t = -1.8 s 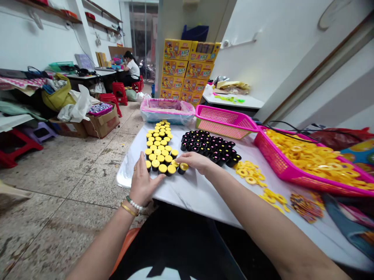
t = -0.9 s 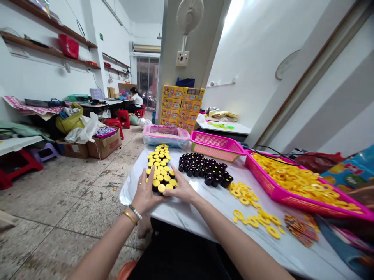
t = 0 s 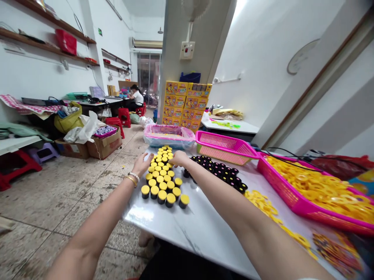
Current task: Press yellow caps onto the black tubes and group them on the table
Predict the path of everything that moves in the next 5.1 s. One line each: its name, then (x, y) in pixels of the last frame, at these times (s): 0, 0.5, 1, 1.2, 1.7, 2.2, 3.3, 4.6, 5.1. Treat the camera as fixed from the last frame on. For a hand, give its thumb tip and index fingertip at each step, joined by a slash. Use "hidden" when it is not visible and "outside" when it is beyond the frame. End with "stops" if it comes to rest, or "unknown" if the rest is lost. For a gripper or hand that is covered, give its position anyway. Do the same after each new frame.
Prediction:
black tube: hidden hidden hidden hidden hidden (221, 188) (209, 234) (206, 230) (209, 229)
yellow cap: hidden hidden hidden hidden hidden hidden (238, 271) (212, 228) (212, 230)
left hand: (152, 154)/(150, 154) (156, 159)/(153, 153) (158, 160)/(154, 153) (159, 160)/(157, 152) (154, 170)/(154, 164) (226, 239)/(227, 236) (217, 244)/(211, 230) (219, 236)/(214, 238) (211, 228)/(217, 243)
right hand: (168, 158)/(171, 159) (170, 164)/(178, 157) unknown

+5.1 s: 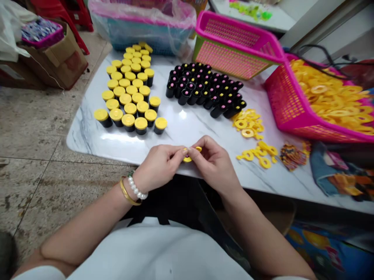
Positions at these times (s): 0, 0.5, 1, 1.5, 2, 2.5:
black tube: (185, 156) (182, 163) (179, 163) (183, 163) (162, 119) (153, 107)
yellow cap: (189, 156) (186, 161) (184, 161) (187, 160) (162, 114) (153, 102)
left hand: (187, 156)/(191, 167) (189, 167)/(191, 157) (185, 167)/(185, 166) (178, 169)/(185, 159) (182, 167)/(184, 156) (171, 141)/(168, 129)
right hand: (187, 154)/(195, 158) (202, 150)/(196, 161) (183, 163)/(187, 159) (185, 166)/(189, 163) (165, 122)/(162, 115) (153, 113)/(153, 111)

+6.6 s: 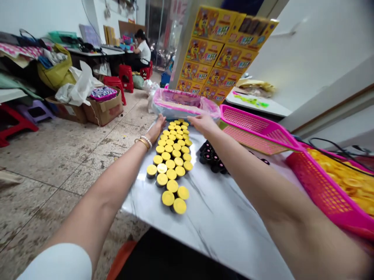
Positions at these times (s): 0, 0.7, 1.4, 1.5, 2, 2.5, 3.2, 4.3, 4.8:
yellow-capped black tube: hidden hidden (167, 208) (167, 208) (151, 200) (145, 201) (155, 186) stops
black tube: hidden hidden hidden hidden hidden (224, 173) (220, 209) (224, 232) (225, 234)
yellow cap: hidden hidden hidden hidden hidden hidden hidden (299, 270) (234, 244)
left hand: (160, 116)/(166, 119) (162, 207)/(157, 167) (175, 212)/(174, 186) (172, 210)/(173, 189) (153, 203)/(155, 191) (149, 202)/(151, 185) (163, 204)/(148, 191) (229, 241)/(226, 227) (233, 247)/(227, 231)
right hand: (186, 120)/(190, 122) (156, 197)/(185, 158) (224, 171)/(221, 169) (223, 172)/(221, 170) (202, 189)/(201, 185) (222, 170)/(223, 167) (225, 211)/(226, 213) outside/(290, 257) (249, 271)/(256, 250)

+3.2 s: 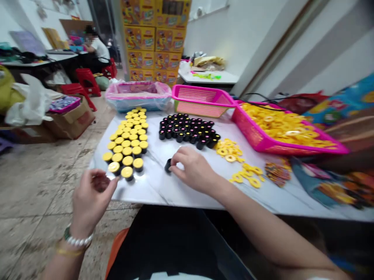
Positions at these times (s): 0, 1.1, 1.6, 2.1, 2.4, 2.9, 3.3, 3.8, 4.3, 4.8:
black tube: (169, 166) (175, 180) (175, 182) (174, 182) (175, 181) (175, 182) (173, 182) (173, 182) (172, 184) (177, 181)
yellow cap: hidden (233, 187) (190, 189) (190, 189) (197, 195) (207, 202) (180, 185) (181, 181) (178, 181) (178, 178)
left hand: (121, 177)/(108, 173) (179, 185)/(176, 177) (181, 188)/(177, 179) (177, 185)/(177, 176) (178, 188)/(177, 177) (180, 188)/(176, 179) (180, 187)/(176, 181) (179, 186)/(176, 183) (180, 186)/(175, 184) (183, 186)/(176, 175)
right hand: (173, 165)/(173, 167) (217, 200)/(222, 180) (194, 199)/(197, 183) (193, 194)/(179, 180) (199, 196)/(194, 199) (205, 202)/(202, 203) (179, 178)/(185, 179) (175, 171)/(181, 177) stops

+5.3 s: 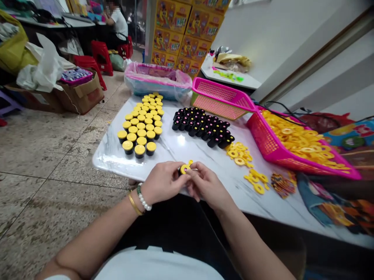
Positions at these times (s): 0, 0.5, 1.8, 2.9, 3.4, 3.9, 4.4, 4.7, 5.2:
black tube: (181, 170) (184, 169) (168, 150) (159, 143) stops
yellow cap: (185, 169) (186, 165) (170, 146) (159, 139) stops
black tube: hidden hidden hidden (195, 167) (191, 168) (187, 169) (183, 171) (183, 170) (183, 174)
yellow cap: hidden hidden hidden hidden (253, 184) (195, 167) (185, 166) (186, 167) (187, 171)
left hand: (189, 174)/(187, 172) (190, 170)/(185, 166) (174, 170)/(176, 160) (193, 172)/(192, 165) (189, 176)/(190, 163) (191, 176)/(189, 173) (194, 178)/(189, 175) (196, 178)/(189, 174) (191, 179)/(187, 174)
right hand: (185, 168)/(189, 171) (187, 167)/(188, 169) (167, 153)/(170, 148) (238, 171)/(233, 167) (247, 189)/(253, 187) (193, 173)/(196, 170) (187, 166)/(195, 169) stops

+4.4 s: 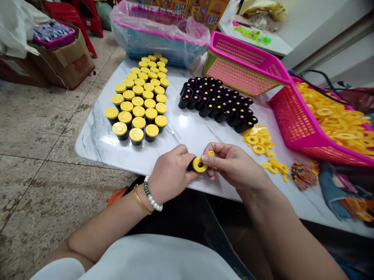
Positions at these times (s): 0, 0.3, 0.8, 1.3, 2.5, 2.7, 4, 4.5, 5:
black tube: (192, 165) (193, 165) (191, 167) (193, 166) (192, 168) (187, 136) (168, 109) stops
yellow cap: (200, 164) (199, 163) (198, 166) (198, 165) (197, 166) (190, 131) (169, 102) stops
black tube: hidden hidden hidden hidden hidden hidden (201, 145) (198, 164) (199, 164)
yellow cap: hidden hidden hidden hidden hidden hidden hidden (280, 163) (242, 162)
left hand: (203, 171)/(197, 167) (206, 172)/(197, 166) (199, 172)/(194, 165) (202, 170)/(197, 165) (193, 172)/(192, 160) (193, 170)/(187, 142) (199, 164)/(193, 140) (203, 170)/(199, 161) (202, 170)/(199, 161)
right hand: (199, 160)/(207, 161) (198, 157)/(208, 159) (194, 158)/(205, 158) (198, 158)/(205, 161) (194, 174)/(196, 162) (186, 139)/(191, 133) (205, 147)/(201, 147) (261, 166)/(268, 162) (242, 165)/(233, 156)

